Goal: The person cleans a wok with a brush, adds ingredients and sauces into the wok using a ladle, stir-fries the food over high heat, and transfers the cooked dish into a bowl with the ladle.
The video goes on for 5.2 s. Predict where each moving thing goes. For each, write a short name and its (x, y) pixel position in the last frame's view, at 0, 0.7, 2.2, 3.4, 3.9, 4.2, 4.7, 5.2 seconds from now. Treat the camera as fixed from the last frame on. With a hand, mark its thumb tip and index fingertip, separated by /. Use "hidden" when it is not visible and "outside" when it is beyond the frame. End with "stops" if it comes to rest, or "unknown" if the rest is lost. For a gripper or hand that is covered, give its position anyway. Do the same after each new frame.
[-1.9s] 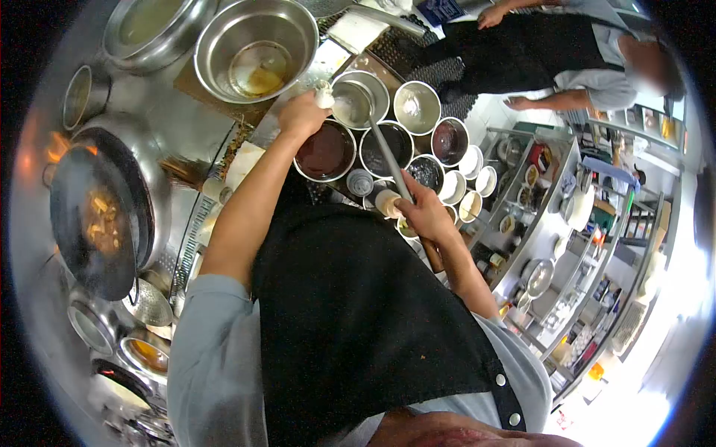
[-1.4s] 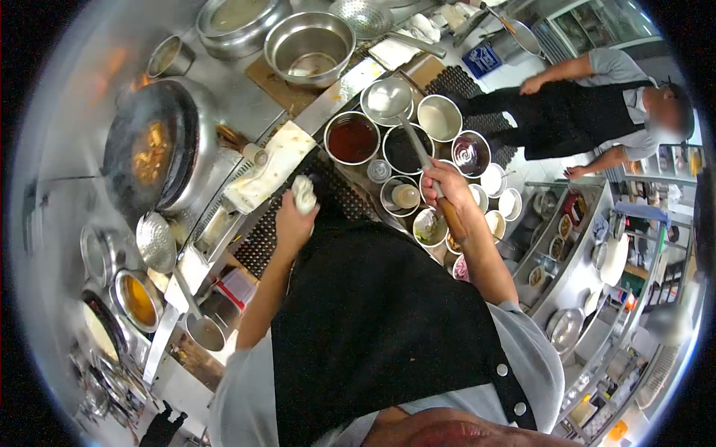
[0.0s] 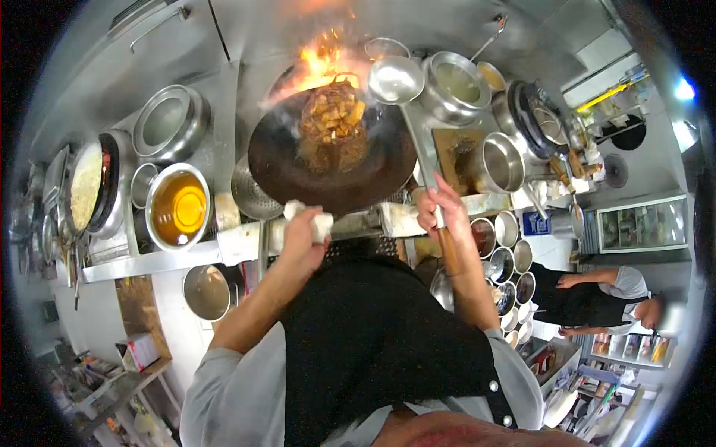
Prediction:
large black wok: (332, 149) (334, 116) (331, 114) (333, 106) stops
long steel ladle with wooden grip: (422, 156) (426, 159) (426, 161) (451, 179) (467, 150) (466, 101) (466, 129) (451, 165)
wadded white cloth: (311, 220) (311, 168) (307, 165) (311, 158) (312, 163) stops
browned stir-fry pieces: (332, 115) (332, 129) (331, 130) (331, 108) (326, 114) (324, 116) (325, 117) (328, 112)
left hand: (317, 195)/(315, 190) (318, 160)/(316, 163) (311, 161)/(314, 166) (308, 143)/(316, 152) (319, 153)/(319, 157) (324, 153)/(326, 157) stops
right hand: (432, 185)/(425, 169) (440, 193)/(436, 171) (436, 196)/(431, 175) (447, 196)/(458, 176) (464, 162)/(475, 146) (458, 104)/(463, 103) (473, 135)/(471, 130) (451, 197)/(464, 172)

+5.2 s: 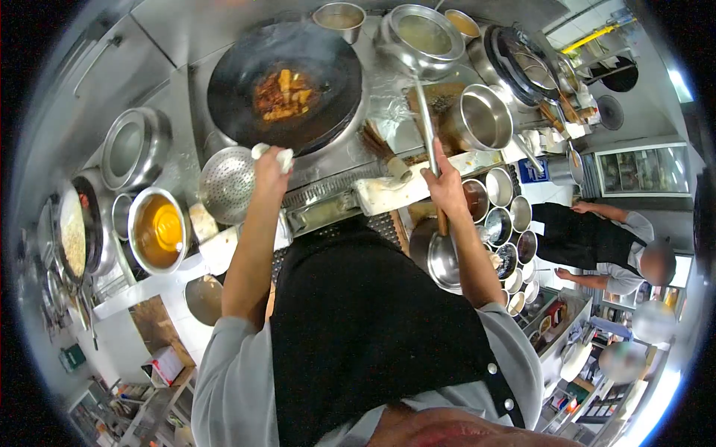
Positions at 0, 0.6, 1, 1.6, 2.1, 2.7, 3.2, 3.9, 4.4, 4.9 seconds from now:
large black wok: (284, 91) (285, 109) (282, 87) (282, 87) (282, 87) (283, 95) (275, 109) (282, 128) (318, 186) (318, 184)
long steel ladle with wooden grip: (426, 129) (338, 138) (344, 152) (339, 153) (339, 153) (339, 167) (333, 177) (359, 183) (428, 244) (479, 297)
wadded white cloth: (274, 156) (270, 197) (269, 225) (267, 269) (259, 214) (273, 157) (258, 182) (267, 214) (317, 280) (452, 309)
browned stir-fry pieces: (284, 94) (277, 62) (287, 90) (287, 90) (287, 90) (287, 90) (285, 100) (275, 131) (312, 184) (317, 188)
left hand: (277, 144)/(281, 145) (272, 182)/(272, 182) (269, 217)/(273, 213) (271, 260)/(268, 256) (264, 205)/(265, 200) (276, 145)/(276, 146) (263, 171)/(264, 172) (270, 201)/(269, 203) (309, 266)/(320, 271) (453, 302)/(455, 298)
right hand: (427, 169)/(438, 139) (351, 189)/(346, 150) (360, 174)/(349, 148) (313, 64)/(300, 56) (607, 257)/(481, 359) (354, 193)/(346, 160) (343, 215)/(339, 182) (364, 223)/(369, 196) (446, 297)/(444, 267) (499, 342)/(494, 327)

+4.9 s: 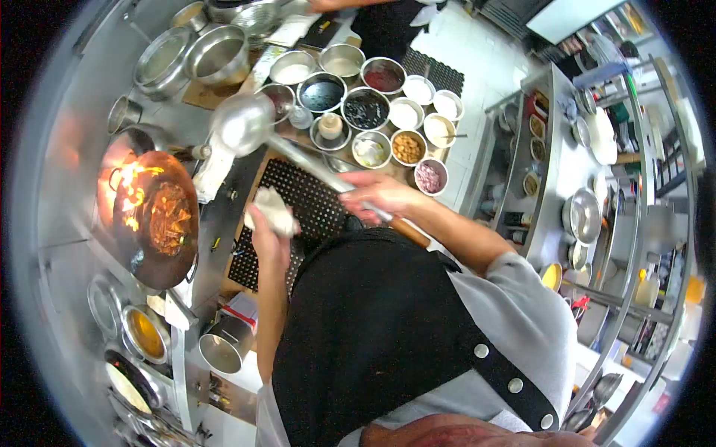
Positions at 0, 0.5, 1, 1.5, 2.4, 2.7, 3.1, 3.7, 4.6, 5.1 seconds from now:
long steel ladle with wooden grip: (313, 170) (208, 207) (252, 237) (262, 245) (255, 318) (252, 336) (269, 302) (216, 227) (155, 317) (159, 249)
wadded white cloth: (272, 211) (211, 180) (270, 240) (279, 248) (247, 325) (246, 345) (271, 308) (195, 219) (255, 356) (239, 345)
small metal seasoning spoon: (452, 135) (452, 135) (464, 122) (454, 112) (214, 162) (177, 192) (450, 117) (447, 142) stops
left hand: (251, 207)/(272, 197) (220, 165)/(221, 164) (277, 237)/(273, 236) (284, 249)/(282, 249) (249, 323)/(253, 320) (245, 342)/(251, 339) (270, 304)/(279, 305) (194, 208)/(199, 204) (255, 353)/(257, 352) (239, 343)/(240, 340)
right hand: (342, 196)/(328, 186) (452, 140)/(453, 139) (475, 125)/(473, 125) (468, 113)/(466, 114) (213, 158)/(213, 158) (181, 190)/(184, 186) (460, 123)/(460, 122) (280, 209)/(265, 207) (163, 348)/(161, 344) (168, 304)/(156, 281)

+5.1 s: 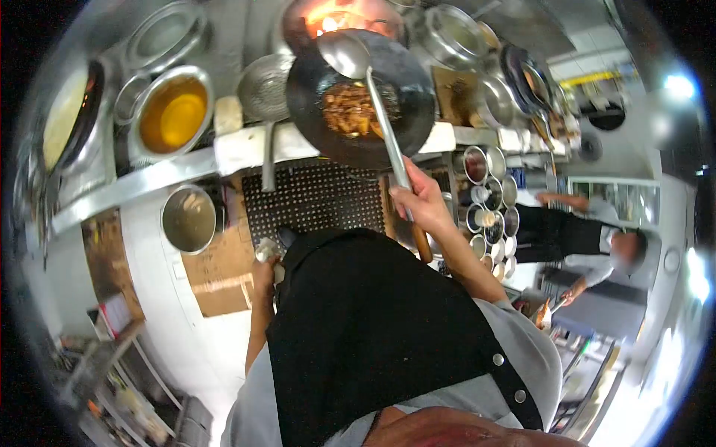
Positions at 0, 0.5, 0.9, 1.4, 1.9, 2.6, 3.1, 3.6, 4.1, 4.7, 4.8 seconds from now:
large black wok: (360, 98) (360, 98) (360, 98) (360, 98) (360, 98) (360, 98) (360, 98) (360, 98) (360, 98) (365, 72) (367, 45)
long steel ladle with wooden grip: (388, 134) (509, 237) (516, 259) (502, 229) (381, 199) (285, 192) (301, 201) (401, 194) (453, 183) (428, 84) (423, 84)
wadded white cloth: (268, 254) (316, 236) (341, 237) (488, 224) (388, 161) (286, 185) (303, 185) (405, 168) (426, 191) (353, 137) (347, 90)
squeeze bottle with tan top: (486, 218) (486, 218) (486, 218) (486, 218) (484, 215) (438, 158) (434, 155) (500, 217) (492, 219) stops
browned stir-fry pieces: (352, 110) (352, 110) (352, 110) (352, 110) (352, 110) (352, 110) (352, 110) (352, 110) (352, 110) (356, 73) (359, 55)
left hand: (277, 254)/(273, 250) (326, 245)/(322, 233) (349, 229)/(347, 228) (494, 209)/(491, 214) (401, 162)/(389, 157) (299, 185)/(292, 180) (311, 182)/(308, 182) (414, 160)/(410, 158) (433, 185)/(423, 178) (358, 121)/(354, 121) (356, 82)/(354, 84)
right hand: (395, 192)/(395, 158) (497, 253)/(497, 246) (507, 273)/(506, 268) (504, 259)/(497, 251) (478, 214)/(491, 211) (441, 168)/(446, 150) (435, 168)/(446, 144) (493, 214)/(506, 213) (465, 218)/(456, 192) (442, 133)/(444, 106) (434, 130)/(439, 104)

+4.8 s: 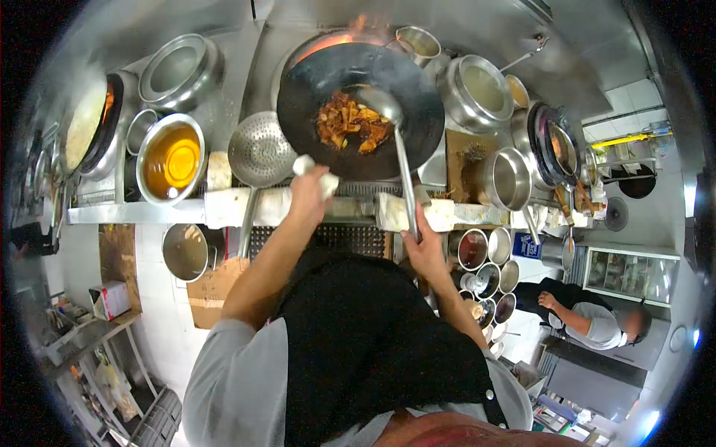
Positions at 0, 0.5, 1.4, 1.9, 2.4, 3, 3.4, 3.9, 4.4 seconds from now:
large black wok: (360, 112) (357, 87) stops
long steel ladle with wooden grip: (404, 173) (386, 145) (314, 175) (193, 264) (193, 279) (383, 164) (442, 141) (384, 143) (385, 151)
wadded white cloth: (317, 175) (329, 142) (272, 258) (265, 394) (249, 376) (274, 216) (322, 152) (322, 142) (324, 140)
browned stir-fry pieces: (352, 122) (349, 80) (359, 91) (359, 91) (359, 91) (359, 91) (359, 91) (349, 85) (352, 94)
left hand: (326, 168)/(325, 168) (334, 137)/(336, 139) (277, 262)/(275, 245) (270, 391)/(271, 394) (254, 375)/(252, 376) (285, 217)/(282, 205) (317, 128)/(332, 140) (324, 134)/(323, 134) (330, 141)/(331, 140)
right hand: (406, 231)/(419, 200) (396, 173)/(399, 143) (329, 239)/(330, 200) (199, 273)/(200, 268) (200, 281)/(200, 282) (394, 193)/(383, 182) (435, 166)/(442, 144) (395, 179)/(396, 148) (399, 187)/(398, 154)

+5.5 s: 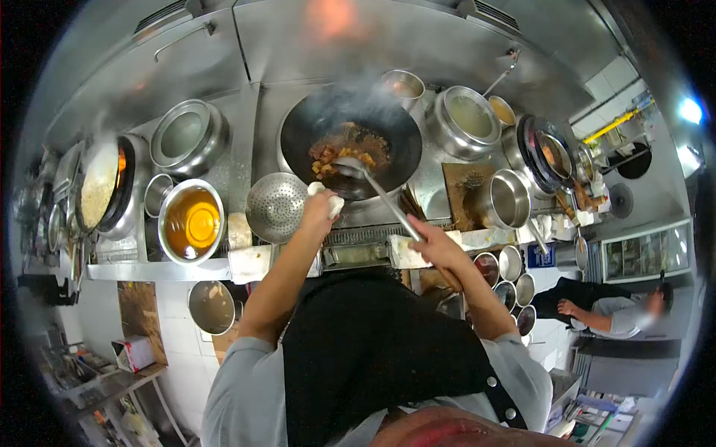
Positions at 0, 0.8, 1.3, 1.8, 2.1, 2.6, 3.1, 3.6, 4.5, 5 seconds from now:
large black wok: (351, 143) (341, 171) (347, 191) (348, 175) (357, 182) (369, 297) (388, 428) outside outside (350, 436)
long steel ladle with wooden grip: (394, 210) (402, 192) (438, 187) (418, 230) (413, 268) (354, 392) outside outside outside outside
wadded white cloth: (327, 199) (321, 253) (340, 267) (309, 242) (296, 252) (292, 346) outside outside outside (298, 445)
browned stir-fry pieces: (345, 154) (350, 125) (354, 141) (348, 160) (345, 183) (362, 330) outside outside outside outside
left hand: (332, 193)/(332, 193) (326, 235)/(328, 235) (346, 242)/(344, 240) (319, 235)/(317, 233) (303, 250)/(303, 249) (305, 347)/(302, 346) outside outside outside outside
right hand: (410, 244)/(408, 214) (413, 236)/(418, 209) (436, 228)/(436, 210) (416, 265)/(416, 245) (401, 289)/(410, 264) (357, 401)/(358, 400) outside outside outside outside

